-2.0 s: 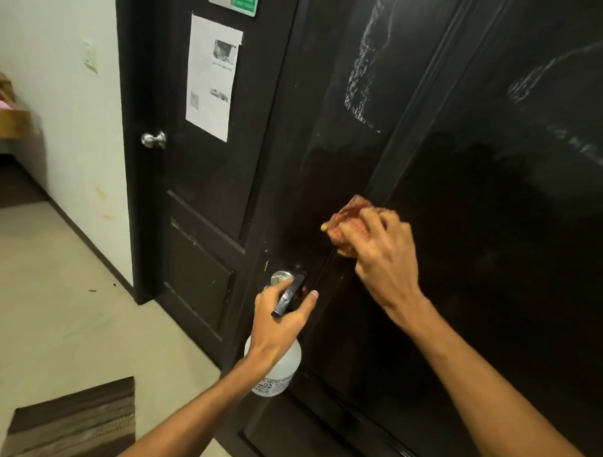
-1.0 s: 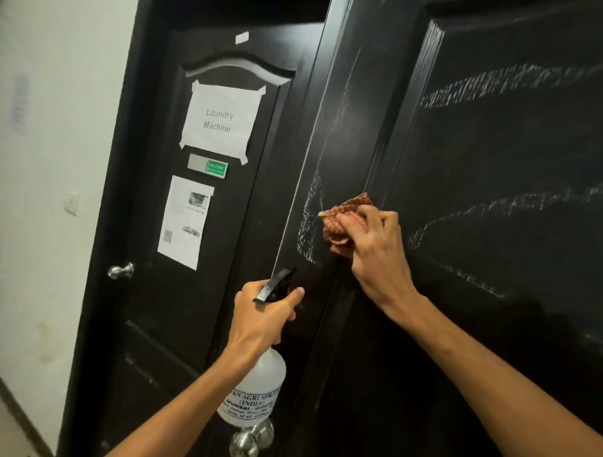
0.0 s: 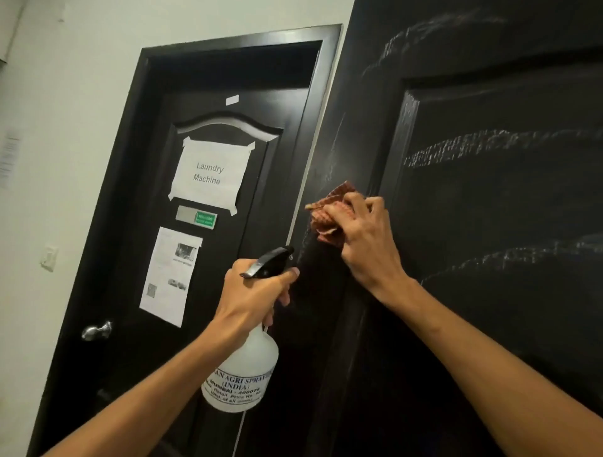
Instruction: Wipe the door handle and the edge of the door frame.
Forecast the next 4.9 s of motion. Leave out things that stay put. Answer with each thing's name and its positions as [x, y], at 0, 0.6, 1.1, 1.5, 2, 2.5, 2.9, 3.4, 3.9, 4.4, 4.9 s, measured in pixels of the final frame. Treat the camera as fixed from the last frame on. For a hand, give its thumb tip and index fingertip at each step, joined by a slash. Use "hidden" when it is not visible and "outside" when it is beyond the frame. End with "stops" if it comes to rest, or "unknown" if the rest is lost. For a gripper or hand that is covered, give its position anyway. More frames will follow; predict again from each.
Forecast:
white spray bottle with black trigger: [247, 347] [303, 225] [363, 187] [371, 182] [412, 185] [443, 189] [382, 186] [359, 178] [428, 206] [599, 234] outside
red checkered cloth: [332, 213] [466, 124] [496, 99] [482, 123] [565, 103] outside [528, 82] [407, 179] outside outside outside
left hand: [293, 269]/[288, 284] [357, 165]/[347, 174] [422, 134]/[412, 142] [445, 129]/[425, 139] [497, 124]/[473, 137] [535, 130]/[516, 143] [454, 133]/[439, 140] [426, 117]/[411, 123] [515, 146]/[495, 154] outside outside
right hand: [341, 232]/[331, 205] [491, 129]/[475, 108] [509, 108]/[500, 82] [486, 138]/[480, 109] [574, 115]/[575, 84] outside [531, 99]/[535, 65] [420, 199]/[407, 173] outside outside outside

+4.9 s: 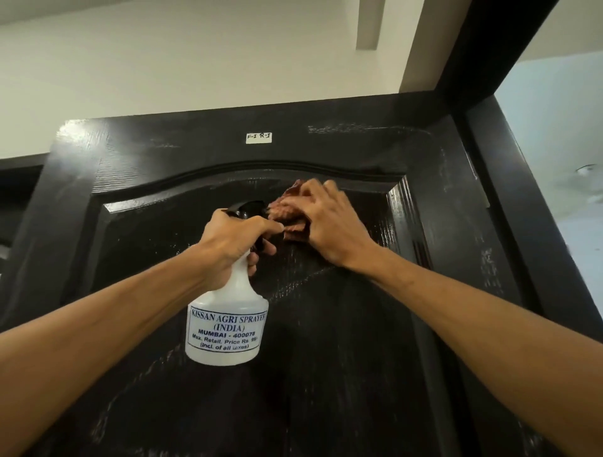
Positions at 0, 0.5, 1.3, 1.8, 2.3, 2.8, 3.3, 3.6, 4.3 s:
white spray bottle with black trigger: [230, 298] [211, 306] [250, 317] [311, 294] [360, 254] [314, 211] [272, 190] [222, 180] [108, 191]
red checkered cloth: [292, 212] [355, 193] [372, 202] [382, 193] [418, 198] [402, 130] [352, 128] [334, 108] [250, 115]
left hand: [281, 227]/[272, 233] [267, 232]/[260, 242] [300, 240]/[293, 249] [351, 218]/[344, 227] [389, 190]/[390, 200] [354, 155]/[349, 165] [315, 139]/[306, 147] [267, 133]/[262, 137] [164, 139]/[164, 141]
right hand: [295, 224]/[288, 195] [365, 207]/[359, 177] [391, 217]/[376, 190] [383, 204]/[374, 175] [417, 205]/[405, 180] [410, 136]/[411, 111] [355, 138]/[351, 117] [336, 116]/[340, 100] [253, 123]/[253, 103]

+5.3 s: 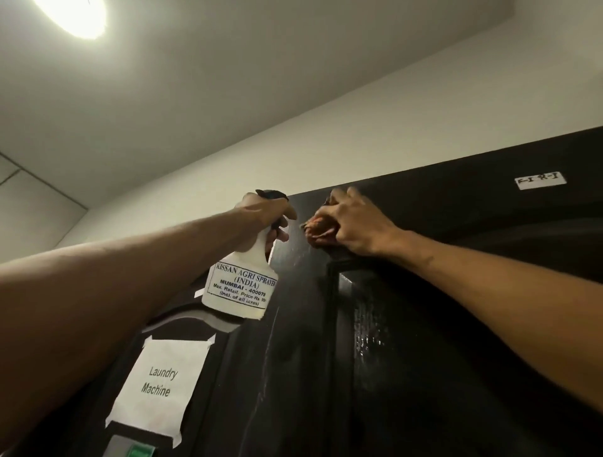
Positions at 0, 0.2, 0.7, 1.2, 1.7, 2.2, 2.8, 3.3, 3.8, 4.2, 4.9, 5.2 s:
white spray bottle with black trigger: [246, 267] [250, 261] [227, 270] [236, 272] [254, 291] [202, 311] [180, 331] [152, 413] outside outside outside outside
red checkered cloth: [322, 227] [357, 180] [273, 218] [316, 233] [373, 207] [298, 226] [278, 279] [307, 263] [273, 324] [219, 428] [223, 456] outside
left hand: [295, 218]/[287, 221] [287, 216]/[279, 221] [265, 227]/[259, 230] [277, 226]/[269, 231] [300, 238]/[291, 245] [254, 255]/[245, 261] [238, 273]/[226, 278] [229, 330]/[217, 341] [211, 450]/outside outside outside outside
right hand: [327, 228]/[315, 213] [358, 184]/[361, 172] [266, 227]/[265, 217] [321, 233]/[310, 217] [375, 210]/[375, 187] [295, 229]/[293, 212] [279, 282]/[267, 261] [310, 266]/[307, 246] [275, 338]/[266, 309] [226, 447]/[214, 405] outside/[225, 438] outside

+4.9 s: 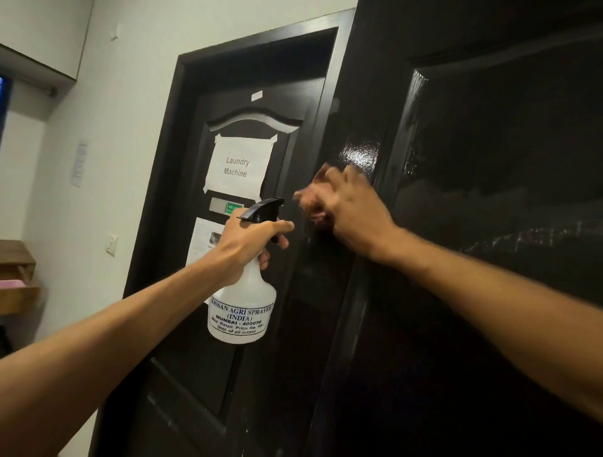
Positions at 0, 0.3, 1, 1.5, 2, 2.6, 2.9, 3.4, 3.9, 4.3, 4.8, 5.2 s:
white spray bottle with black trigger: [244, 285] [233, 296] [232, 419] outside outside outside outside [349, 280] [388, 224] [446, 210] outside outside
red checkered cloth: [316, 198] [306, 206] [309, 268] [268, 311] outside [299, 367] [338, 333] [542, 154] [479, 166] [595, 112] outside outside
left hand: [288, 225]/[281, 231] [278, 235]/[271, 241] [277, 348]/[270, 360] [243, 411]/[232, 421] [216, 447]/[210, 452] [247, 440]/[240, 445] [292, 407]/[285, 411] [400, 218]/[389, 222] [445, 161]/[434, 167] [528, 139]/[506, 153] outside outside
right hand: [327, 210]/[316, 189] [313, 222]/[311, 199] [328, 276]/[314, 256] [278, 312]/[280, 300] outside [313, 386]/[299, 356] [363, 355]/[336, 319] [592, 166]/[565, 124] [484, 180]/[483, 140] [595, 128]/outside outside outside

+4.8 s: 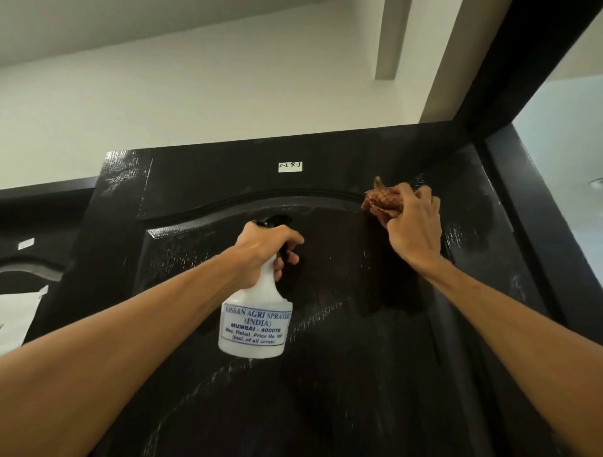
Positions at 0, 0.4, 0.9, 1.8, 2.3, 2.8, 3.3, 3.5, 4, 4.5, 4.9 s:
white spray bottle with black trigger: [258, 300] [267, 278] [174, 274] [79, 286] [193, 273] [270, 274] [340, 280] [326, 278] [344, 290] [354, 266] [368, 216]
red checkered cloth: [383, 203] [355, 202] [249, 202] [137, 238] [299, 205] [359, 204] [399, 204] [373, 208] [413, 222] [426, 203] [425, 152]
left hand: [300, 242]/[294, 250] [302, 227]/[297, 234] [213, 220]/[210, 227] [131, 227]/[121, 233] [231, 221]/[223, 227] [314, 222]/[310, 229] [380, 227]/[372, 234] [369, 224]/[362, 231] [385, 237]/[377, 244] [393, 214]/[386, 220] [400, 173]/[394, 178]
right hand: [395, 218]/[396, 193] [366, 211]/[364, 185] [257, 201]/[255, 184] [133, 247]/[140, 228] [309, 205]/[305, 188] [371, 206]/[368, 191] [418, 203]/[402, 187] [384, 208]/[373, 197] [434, 226]/[420, 207] [428, 206]/[432, 189] [437, 159]/[438, 138]

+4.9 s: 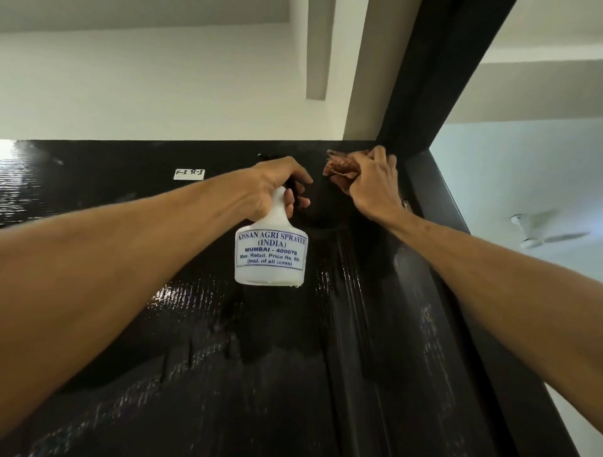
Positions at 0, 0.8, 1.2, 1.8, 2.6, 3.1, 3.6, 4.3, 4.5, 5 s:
white spray bottle with black trigger: [272, 234] [219, 195] [231, 199] [237, 243] [304, 361] outside outside outside outside outside
red checkered cloth: [344, 170] [275, 145] [360, 138] [353, 186] [382, 239] [388, 350] [361, 354] [398, 448] [391, 330] outside
left hand: [309, 187]/[300, 192] [261, 155]/[252, 157] [274, 158]/[262, 160] [287, 186]/[275, 191] [350, 273]/[344, 282] [360, 365]/[359, 382] [372, 400]/[358, 414] [371, 442]/[357, 456] outside outside
right hand: [355, 177]/[356, 156] [283, 149]/[277, 132] [365, 146]/[367, 131] [364, 186]/[355, 169] [385, 247]/[377, 221] [405, 356]/[382, 325] [375, 359]/[358, 326] outside/[383, 438] [402, 340]/[380, 307] outside

